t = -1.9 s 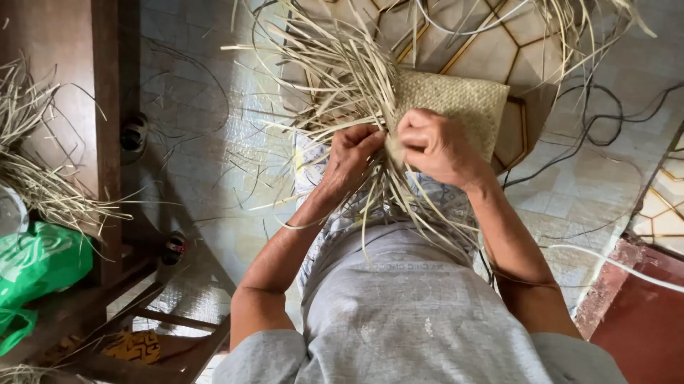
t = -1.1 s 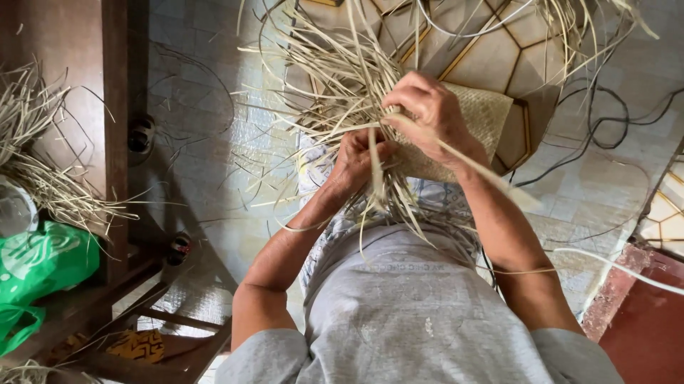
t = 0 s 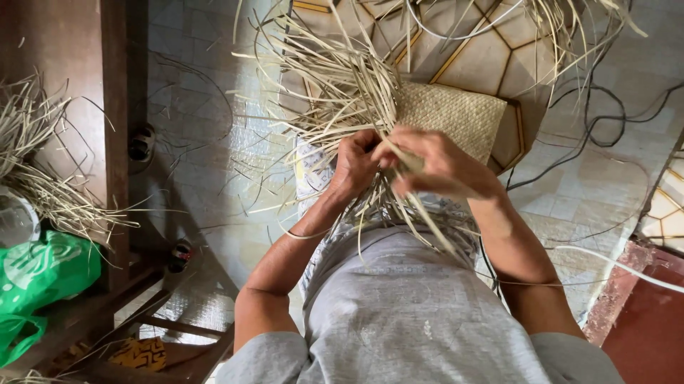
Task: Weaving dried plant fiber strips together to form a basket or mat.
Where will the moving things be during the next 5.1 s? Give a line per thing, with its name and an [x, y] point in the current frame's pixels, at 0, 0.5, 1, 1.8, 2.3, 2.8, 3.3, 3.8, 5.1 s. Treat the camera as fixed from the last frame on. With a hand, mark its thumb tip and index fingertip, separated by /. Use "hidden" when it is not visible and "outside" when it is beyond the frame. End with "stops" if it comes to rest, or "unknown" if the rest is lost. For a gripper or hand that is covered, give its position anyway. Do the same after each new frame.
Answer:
left hand: [394, 140]/[385, 152] [394, 147]/[385, 146] [395, 138]/[386, 137] [388, 132]/[381, 147] [378, 154]/[381, 149] [375, 152]/[380, 147] [373, 156]/[375, 154] [377, 153]/[379, 152] [385, 152]/[384, 154]
right hand: [383, 190]/[378, 167] [397, 163]/[395, 142] [398, 149]/[391, 136] [447, 150]/[437, 123] [399, 160]/[398, 163] [398, 164]/[398, 161] [387, 160]/[387, 139] [388, 158]/[394, 128] [378, 145]/[382, 141]

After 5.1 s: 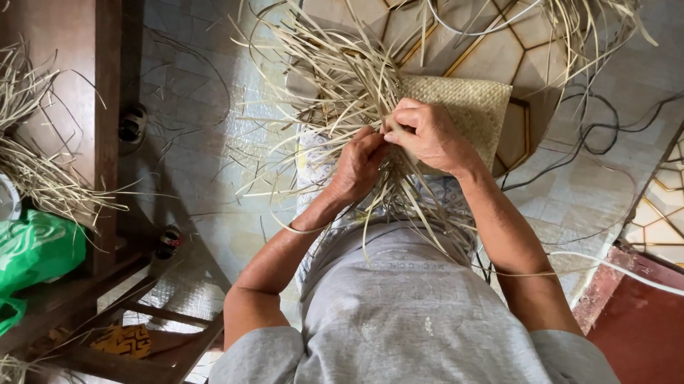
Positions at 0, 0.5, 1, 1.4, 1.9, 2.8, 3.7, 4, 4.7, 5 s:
left hand: [390, 148]/[389, 150] [384, 144]/[388, 150] [389, 143]/[387, 150] [392, 150]/[386, 154] [392, 148]/[385, 156] [399, 149]/[387, 157] [394, 142]/[389, 150] [393, 139]/[386, 149] [404, 143]/[394, 153] [402, 139]/[395, 140]
right hand: [384, 140]/[388, 136] [392, 153]/[396, 152] [400, 151]/[398, 136] [391, 129]/[389, 132] [408, 156]/[395, 132] [387, 124]/[388, 129] [391, 137]/[396, 133] [410, 153]/[404, 154] [397, 171]/[404, 160] [400, 167]/[404, 155]

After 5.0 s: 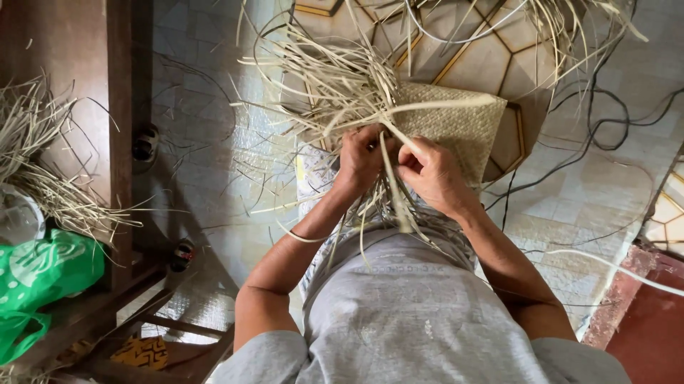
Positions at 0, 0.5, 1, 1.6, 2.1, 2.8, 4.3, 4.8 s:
left hand: [397, 144]/[390, 145] [396, 138]/[386, 137] [385, 135]/[378, 138] [387, 128]/[382, 142] [371, 151]/[373, 145] [375, 152]/[379, 150] [381, 152]/[382, 146] [384, 148]/[381, 151]
right hand: [396, 171]/[399, 159] [396, 154]/[389, 128] [390, 142]/[390, 139] [413, 132]/[411, 130] [389, 161]/[396, 166] [372, 144]/[380, 132] [379, 133]/[383, 132] [382, 128]/[384, 127]

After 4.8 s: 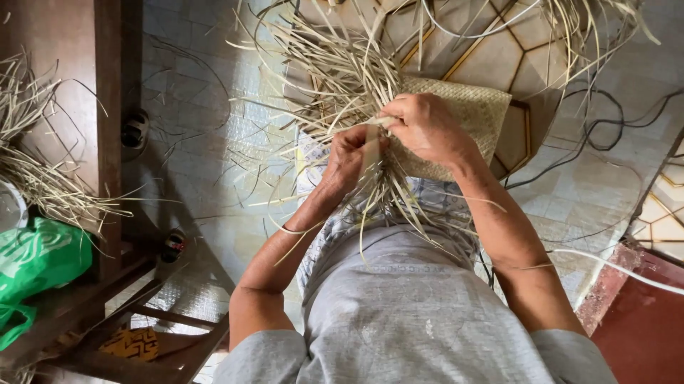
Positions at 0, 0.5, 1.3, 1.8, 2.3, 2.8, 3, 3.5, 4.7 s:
left hand: [390, 145]/[386, 148] [381, 134]/[386, 141] [387, 137]/[383, 147] [393, 140]/[389, 141] [393, 136]/[390, 141] [388, 137]/[383, 145] [389, 135]/[384, 141] [399, 138]/[390, 145] [396, 137]/[388, 124]
right hand: [387, 124]/[389, 123] [390, 149]/[387, 149] [385, 126]/[385, 123] [390, 126]/[395, 127] [387, 124]/[387, 122] [382, 126]/[388, 120] [399, 154]/[402, 152] [428, 169]/[434, 174] [402, 138]/[397, 129]

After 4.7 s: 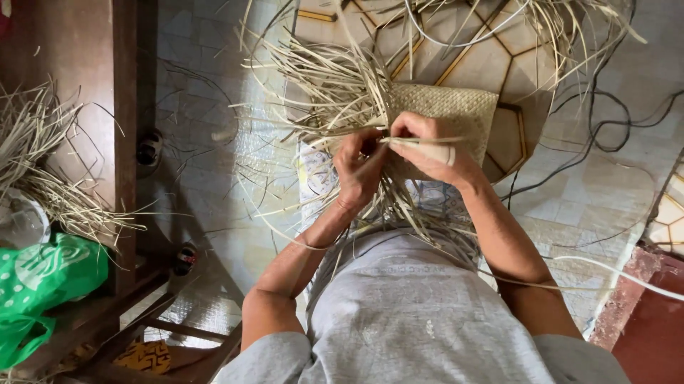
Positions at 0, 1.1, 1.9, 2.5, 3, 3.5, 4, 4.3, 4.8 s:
left hand: [390, 143]/[381, 132] [374, 157]/[375, 154] [370, 157]/[375, 154] [372, 141]/[375, 138] [379, 146]/[375, 146] [371, 139]/[369, 147] [374, 139]/[375, 144] [381, 150]/[374, 154] [375, 142]/[374, 145]
right hand: [395, 144]/[389, 136] [396, 160]/[402, 172] [364, 144]/[373, 143] [374, 147]/[374, 149] [370, 127]/[365, 128] [391, 149]/[377, 129] [385, 150]/[379, 150] [370, 121]/[370, 123] [376, 137]/[375, 127]

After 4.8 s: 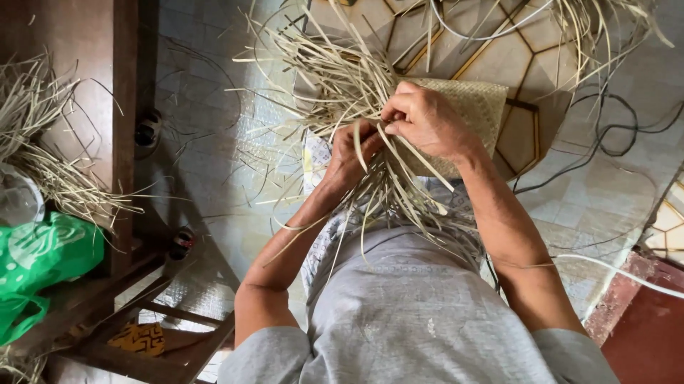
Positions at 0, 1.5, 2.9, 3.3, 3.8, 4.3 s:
partly woven straw basket with loose fiber strips: [427, 123] [431, 130] [444, 132] [444, 132] [449, 134] [453, 135]
left hand: [386, 137]/[385, 140] [397, 142]/[393, 143] [426, 145]/[417, 144] [418, 132]/[407, 129] [385, 171]/[370, 145] [381, 184]/[380, 173]
right hand: [387, 131]/[387, 121] [376, 113]/[385, 111] [410, 165]/[404, 152] [402, 177]/[413, 181] [381, 192]/[418, 150] [417, 183]/[422, 161]

